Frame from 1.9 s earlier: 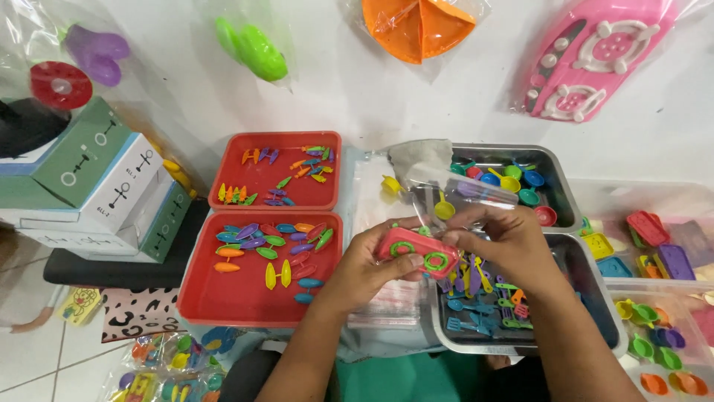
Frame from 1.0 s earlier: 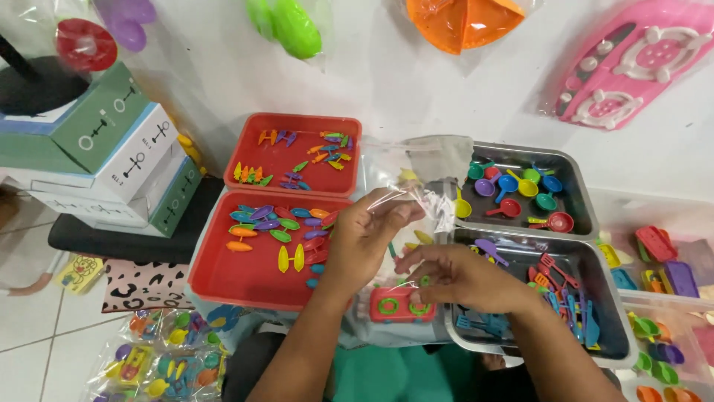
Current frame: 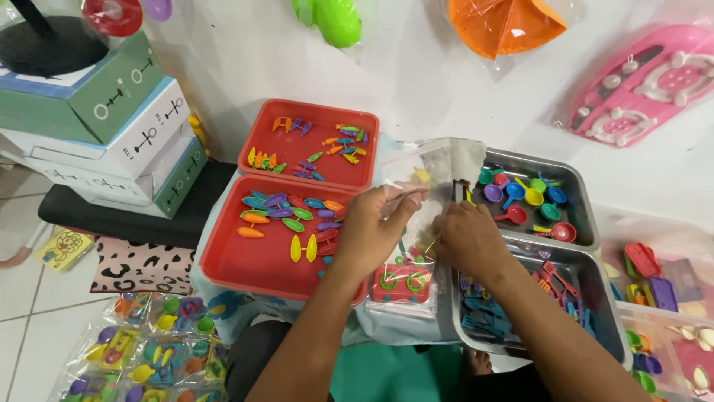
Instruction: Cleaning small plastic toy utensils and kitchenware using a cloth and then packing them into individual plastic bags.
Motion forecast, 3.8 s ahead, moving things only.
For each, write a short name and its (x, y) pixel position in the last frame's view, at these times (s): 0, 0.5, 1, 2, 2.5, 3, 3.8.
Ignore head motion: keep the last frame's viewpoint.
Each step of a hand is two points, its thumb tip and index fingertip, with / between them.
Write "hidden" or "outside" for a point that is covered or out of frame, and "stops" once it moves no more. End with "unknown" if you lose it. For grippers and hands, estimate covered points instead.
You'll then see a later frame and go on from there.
clear zip plastic bag: (408, 223) (406, 220) (405, 227) (458, 233) (447, 233) (447, 229) (439, 221)
red toy stove with green burners: (402, 283) (400, 284) (401, 283) (429, 278) (427, 279) (427, 281) (421, 284)
yellow toy corn pair: (425, 248) (416, 250) (449, 198) (492, 211) (478, 219) (460, 223) (441, 208)
left hand: (417, 199)/(425, 190) (410, 195)/(422, 187) (412, 192)/(420, 184) (469, 232)/(464, 209) (468, 237)/(463, 206) (464, 231)/(465, 209) (456, 250)/(446, 171)
right hand: (438, 239)/(445, 235) (428, 256)/(424, 247) (458, 210)/(459, 196) (500, 223)/(519, 210) (485, 226)/(487, 212) (479, 220)/(471, 203) (427, 234)/(432, 225)

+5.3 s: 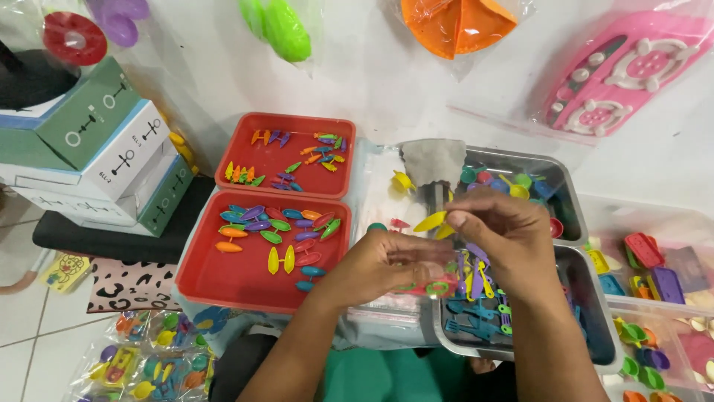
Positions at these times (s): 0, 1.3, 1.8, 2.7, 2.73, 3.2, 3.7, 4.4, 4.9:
clear zip plastic bag: (491, 184) (480, 160) (485, 149) (459, 176) (459, 176) (461, 174) (449, 179) (406, 231) (382, 237)
red toy stove with green burners: (427, 281) (433, 268) (438, 260) (437, 259) (438, 259) (436, 255) (432, 243) (394, 299) (376, 296)
yellow toy corn pair: (437, 226) (437, 241) (442, 234) (424, 243) (424, 244) (422, 242) (414, 238) (381, 295) (364, 291)
left hand: (440, 274)/(454, 248) (435, 287)/(444, 264) (440, 281)/(447, 248) (436, 278)/(442, 256) (437, 279)/(443, 256) (444, 279)/(446, 251) (439, 272)/(441, 241) (403, 217)/(403, 189) (385, 200)/(397, 193)
right hand: (451, 217)/(449, 205) (451, 233)/(449, 220) (457, 224)/(456, 217) (443, 238)/(453, 210) (443, 238)/(454, 212) (434, 237)/(449, 207) (430, 241)/(439, 195) (406, 267)/(395, 267) (424, 224)/(416, 217)

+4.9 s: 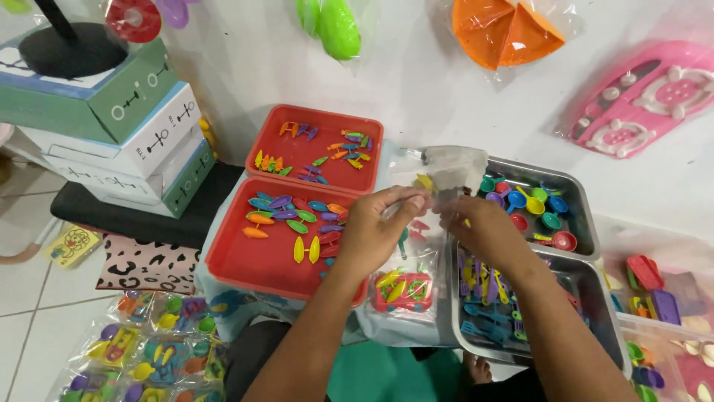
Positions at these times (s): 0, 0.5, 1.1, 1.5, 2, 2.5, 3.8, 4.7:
clear zip plastic bag: (413, 234) (412, 234) (427, 245) (433, 242) (435, 242) (435, 245) (435, 246) (533, 180)
red toy stove with green burners: (404, 290) (403, 289) (413, 288) (418, 285) (422, 287) (420, 284) (419, 286) (464, 275)
yellow toy corn pair: (392, 285) (392, 281) (403, 283) (407, 279) (412, 282) (410, 280) (410, 282) (438, 259)
small red toy vegetable pair: (417, 230) (433, 221) (459, 205) (456, 211) (502, 213) (496, 205) (470, 210) (506, 223)
left hand: (420, 199)/(431, 193) (425, 202)/(430, 194) (443, 215)/(454, 205) (445, 217)/(442, 203) (449, 219)/(458, 209) (445, 216)/(451, 207) (451, 225)/(454, 213) (467, 282)/(473, 248)
right hand: (445, 227)/(437, 220) (415, 230)/(418, 218) (441, 222)/(457, 202) (457, 216)/(469, 202) (505, 216)/(511, 208) (501, 210)/(508, 200) (487, 214)/(484, 201) (501, 235)/(498, 208)

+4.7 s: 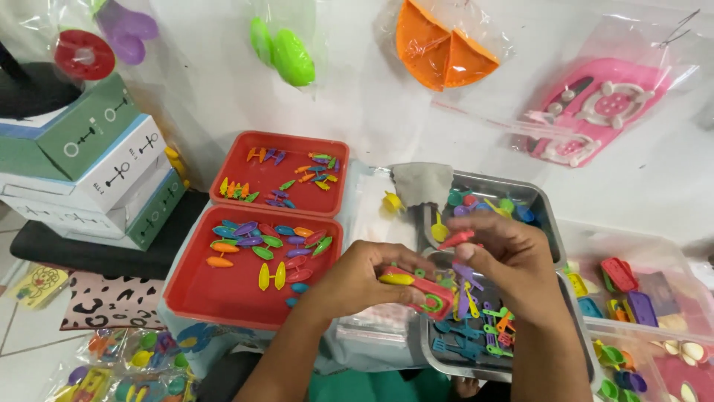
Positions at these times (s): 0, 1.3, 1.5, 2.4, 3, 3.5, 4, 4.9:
clear zip plastic bag: (480, 195) (484, 192) (469, 181) (433, 196) (426, 191) (442, 173) (437, 173) (392, 214)
red toy stove with green burners: (422, 293) (403, 267) (400, 263) (402, 267) (402, 259) (402, 252) (408, 251) (401, 288)
yellow toy corn pair: (396, 278) (384, 265) (382, 261) (387, 258) (390, 255) (390, 247) (396, 248) (388, 289)
small red toy vegetable pair: (456, 239) (436, 261) (432, 256) (424, 255) (412, 250) (415, 246) (419, 250) (407, 288)
left hand: (424, 300)/(430, 265) (409, 279)/(417, 237) (408, 274)/(412, 236) (404, 281)/(408, 235) (416, 270)/(409, 244) (411, 261)/(412, 225) (417, 262)/(418, 224) (395, 230)/(403, 213)
right hand: (455, 251)/(451, 224) (438, 248)/(432, 242) (439, 266)/(431, 245) (426, 249)/(419, 244) (430, 245)/(429, 244) (433, 236)/(429, 233) (433, 235)/(433, 230) (405, 270)/(406, 274)

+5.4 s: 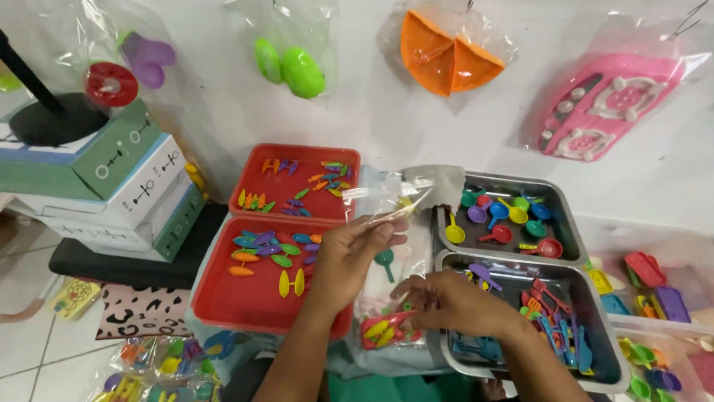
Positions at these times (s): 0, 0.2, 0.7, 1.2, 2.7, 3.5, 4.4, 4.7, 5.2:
clear zip plastic bag: (390, 259) (389, 264) (390, 262) (393, 266) (409, 274) (396, 263) (427, 189) (435, 191) (432, 163)
red toy stove with green burners: (390, 329) (383, 323) (384, 327) (382, 328) (398, 327) (385, 319) (424, 285) (424, 286) (410, 266)
yellow toy corn pair: (380, 332) (374, 324) (374, 326) (373, 326) (388, 320) (375, 320) (406, 275) (402, 274) (390, 262)
small red toy vegetable pair: (399, 327) (392, 325) (393, 330) (392, 329) hidden (397, 321) (437, 286) hidden hidden
yellow toy pot: (405, 204) (405, 204) (403, 205) (460, 192) (412, 246) (386, 258) (425, 250) (415, 247) (400, 240)
left hand: (390, 230)/(403, 217) (393, 231)/(400, 224) (386, 229)/(394, 217) (387, 227)/(397, 218) (430, 254)/(428, 233) (383, 228)/(395, 212) (426, 269)/(424, 236) (432, 275)/(425, 242) (418, 258)/(410, 232)
right hand: (405, 324)/(392, 301) (426, 273)/(415, 253) (410, 210)/(399, 198) (472, 179)/(457, 182) (427, 239)/(416, 236) (403, 296)/(392, 265) (440, 262)/(433, 221) (430, 260)/(432, 237) (433, 249)/(430, 222)

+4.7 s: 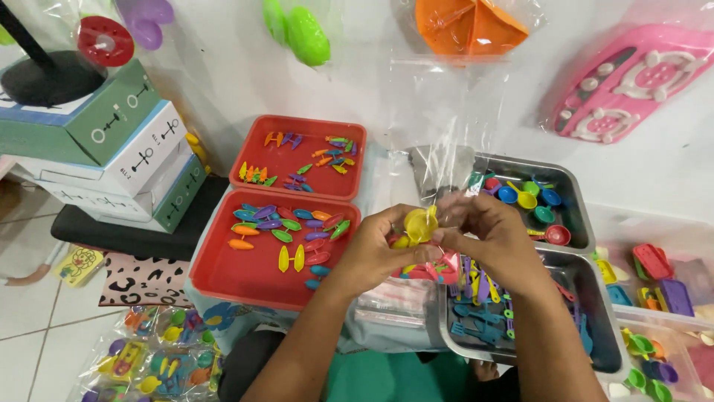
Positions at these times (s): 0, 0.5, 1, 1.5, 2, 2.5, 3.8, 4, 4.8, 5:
clear zip plastic bag: (444, 168) (443, 137) (435, 161) (397, 124) (392, 125) (416, 138) (478, 196) (473, 189) (460, 178) (458, 182)
red toy stove with green burners: (427, 266) (414, 245) (424, 254) (394, 220) (383, 218) (395, 231) (434, 266) (436, 256) (440, 265) (437, 270)
yellow toy corn pair: (405, 252) (393, 240) (409, 252) (377, 223) (365, 224) hidden (418, 266) (421, 259) (424, 262) (424, 266)
yellow toy pot: (421, 224) (409, 216) (410, 216) (368, 195) (359, 195) (376, 208) (422, 235) stops
teal toy frying pan: (384, 240) (384, 240) (384, 240) (384, 240) (385, 240) (486, 176) (459, 227) (456, 218) (450, 220) (455, 226)
left hand: (437, 254)/(430, 220) (423, 236)/(416, 209) (420, 227)/(419, 213) (393, 210)/(388, 180) (382, 205)/(377, 176) (397, 217)/(398, 198) (442, 252)/(440, 233) (442, 248)/(438, 228) (443, 242)/(445, 228) (446, 247)/(450, 234)
right hand: (435, 240)/(438, 216) (438, 228)/(437, 201) (448, 229)/(442, 206) (427, 223)/(423, 220) (387, 249)/(404, 252) (510, 177)/(507, 174) (538, 206)/(561, 154) (455, 227)/(466, 200) (449, 224)/(447, 205) (455, 224)/(450, 211)

